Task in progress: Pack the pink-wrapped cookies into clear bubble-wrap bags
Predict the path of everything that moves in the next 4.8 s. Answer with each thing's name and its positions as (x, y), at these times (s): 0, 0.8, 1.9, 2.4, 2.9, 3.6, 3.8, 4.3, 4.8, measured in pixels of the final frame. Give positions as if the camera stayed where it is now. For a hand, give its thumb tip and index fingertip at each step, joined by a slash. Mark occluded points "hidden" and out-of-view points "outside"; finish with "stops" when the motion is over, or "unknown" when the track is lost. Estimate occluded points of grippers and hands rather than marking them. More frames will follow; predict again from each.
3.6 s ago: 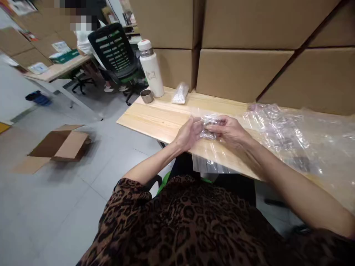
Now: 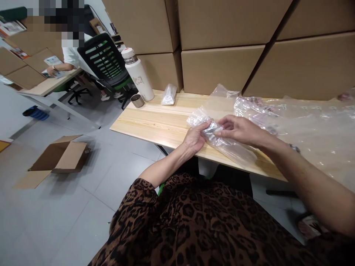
clear bubble-wrap bag: (222, 133) (215, 127) (218, 121) (203, 102) (216, 109) (198, 101) (189, 92) (183, 101) (183, 100)
dark wrapped cookie: (210, 128) (216, 127) (218, 120) (199, 102) hidden hidden hidden hidden hidden
left hand: (212, 121)/(210, 119) (211, 123)/(210, 119) (221, 114)/(216, 111) (193, 88)/(194, 83) (215, 103)/(215, 101) (208, 102)/(200, 101) (195, 94)/(188, 94) (184, 96)/(182, 88) (182, 95)/(182, 93)
right hand: (212, 133)/(215, 126) (218, 135)/(211, 119) (216, 128)/(213, 116) (229, 136)/(226, 131) (211, 134)/(220, 138) (216, 119)/(209, 105) (209, 110)/(199, 96) (191, 107)/(184, 99) (220, 92)/(209, 83)

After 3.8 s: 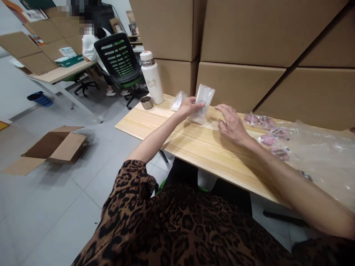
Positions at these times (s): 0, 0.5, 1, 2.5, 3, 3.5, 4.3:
clear bubble-wrap bag: (202, 102) (193, 109) (193, 108) stops
clear bubble-wrap bag: hidden hidden hidden hidden (346, 132) (192, 152) (244, 177)
left hand: (207, 104)/(200, 103) (195, 105)/(194, 96) (193, 103)/(192, 101) outside/(321, 165) (257, 129)/(264, 131) (163, 139)/(163, 135) (194, 141)/(199, 133)
right hand: (219, 122)/(211, 107) (200, 117)/(193, 107) (234, 107)/(223, 96) unknown

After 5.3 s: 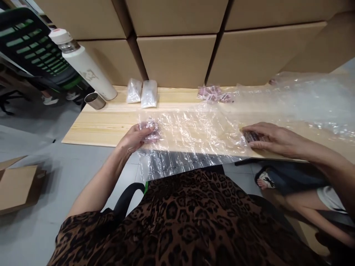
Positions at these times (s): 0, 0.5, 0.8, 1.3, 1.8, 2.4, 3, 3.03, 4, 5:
clear bubble-wrap bag: (191, 140) (192, 141) (194, 137) (194, 128) (192, 130) (193, 129) (201, 126) (201, 126) (200, 132) (201, 128)
dark round wrapped cookie: (251, 136) (260, 140) (276, 124) (153, 131) (152, 135) (154, 132) (167, 124) (169, 123) (183, 128) (189, 123)
pink-wrapped cookie: (150, 132) (150, 131) (152, 131) (152, 133) (150, 138) (154, 137) (161, 136) (162, 135) hidden hidden
left hand: (156, 128)/(156, 126) (157, 129)/(157, 126) (157, 129)/(157, 126) (152, 121)/(158, 125) (157, 125)/(158, 126) (158, 121)/(160, 124) (147, 110)/(169, 121) (147, 112)/(169, 122) (177, 117)/(175, 119) (185, 119)/(182, 117)
right hand: (246, 143)/(242, 132) (255, 144)/(253, 134) (263, 125)/(280, 119) (155, 126)/(162, 122) (158, 132)/(153, 127) (158, 131)/(153, 130) (165, 127)/(164, 125) (166, 126)/(165, 126) unknown

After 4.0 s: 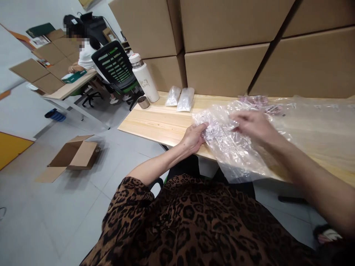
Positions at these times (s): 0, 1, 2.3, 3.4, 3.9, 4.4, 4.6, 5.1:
clear bubble-wrap bag: (233, 140) (234, 136) (222, 121) (216, 108) (211, 118) (177, 90) (180, 94) (178, 98)
dark round wrapped cookie: (214, 132) (221, 129) (221, 117) hidden hidden hidden hidden hidden
left hand: (210, 122)/(207, 123) (217, 124)/(215, 122) (227, 114)/(223, 107) (209, 96)/(217, 91) (214, 117)/(215, 116) (181, 86)/(179, 90) (181, 91)/(176, 89) (185, 96)/(187, 97)

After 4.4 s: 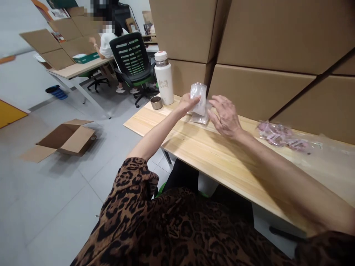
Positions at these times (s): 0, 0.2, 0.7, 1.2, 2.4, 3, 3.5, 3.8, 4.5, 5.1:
clear bubble-wrap bag: (198, 98) (198, 103) (195, 107) (193, 105) (195, 101) stops
clear bubble-wrap bag: hidden hidden hidden hidden outside outside outside (297, 196) (274, 183) (270, 180)
pink-wrapped cookie: (300, 145) (300, 145) (300, 145) (300, 145) (300, 145) (300, 145) (296, 147) (294, 148) (266, 142) (224, 148)
pink-wrapped cookie: hidden hidden hidden hidden (274, 140) (274, 140) (274, 140) (274, 140) (268, 139) (265, 138)
left hand: (203, 95)/(199, 99) (199, 99)/(194, 96) (203, 105)/(203, 106) (201, 104)/(199, 100) (282, 191)/(289, 184) (286, 172)/(289, 163) (297, 157)/(298, 160) (233, 165)/(239, 159) (221, 147)/(227, 143) (224, 149)/(228, 149)
right hand: (209, 113)/(206, 102) (202, 106)/(199, 99) (200, 106)/(195, 105) (272, 144)/(276, 127) (322, 188)/(315, 193) outside/(344, 194) (314, 207)/(296, 197) (292, 163)/(282, 156) (261, 147)/(271, 145) (256, 140)/(260, 139)

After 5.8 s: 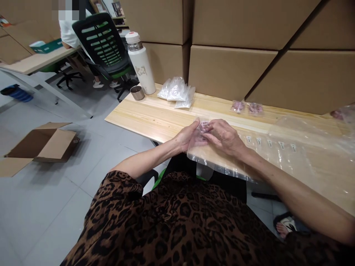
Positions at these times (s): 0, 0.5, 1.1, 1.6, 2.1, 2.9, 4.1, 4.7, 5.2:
clear bubble-wrap bag: (247, 154) (249, 156) (256, 153) (268, 157) (263, 159) (247, 158) (233, 140) (240, 129) (239, 135)
pink-wrapped cookie: (202, 134) (202, 132) (210, 133) (226, 138) hidden hidden hidden hidden hidden
pink-wrapped cookie: (205, 127) (205, 128) (211, 128) (227, 135) hidden hidden hidden hidden hidden
left hand: (203, 121)/(208, 126) (211, 133)/(208, 129) (205, 121)/(214, 129) (228, 131)/(216, 127) (248, 141)/(230, 124) (235, 146)/(233, 139) (229, 107)/(231, 119) (234, 123)/(232, 121) (236, 125)/(236, 126)
right hand: (204, 133)/(206, 133) (211, 133)/(208, 129) (217, 132)/(211, 133) (232, 137)/(229, 134) (246, 134)/(235, 137) (261, 145)/(265, 134) (223, 141)/(221, 120) (239, 137)/(237, 130) (232, 142)/(225, 128)

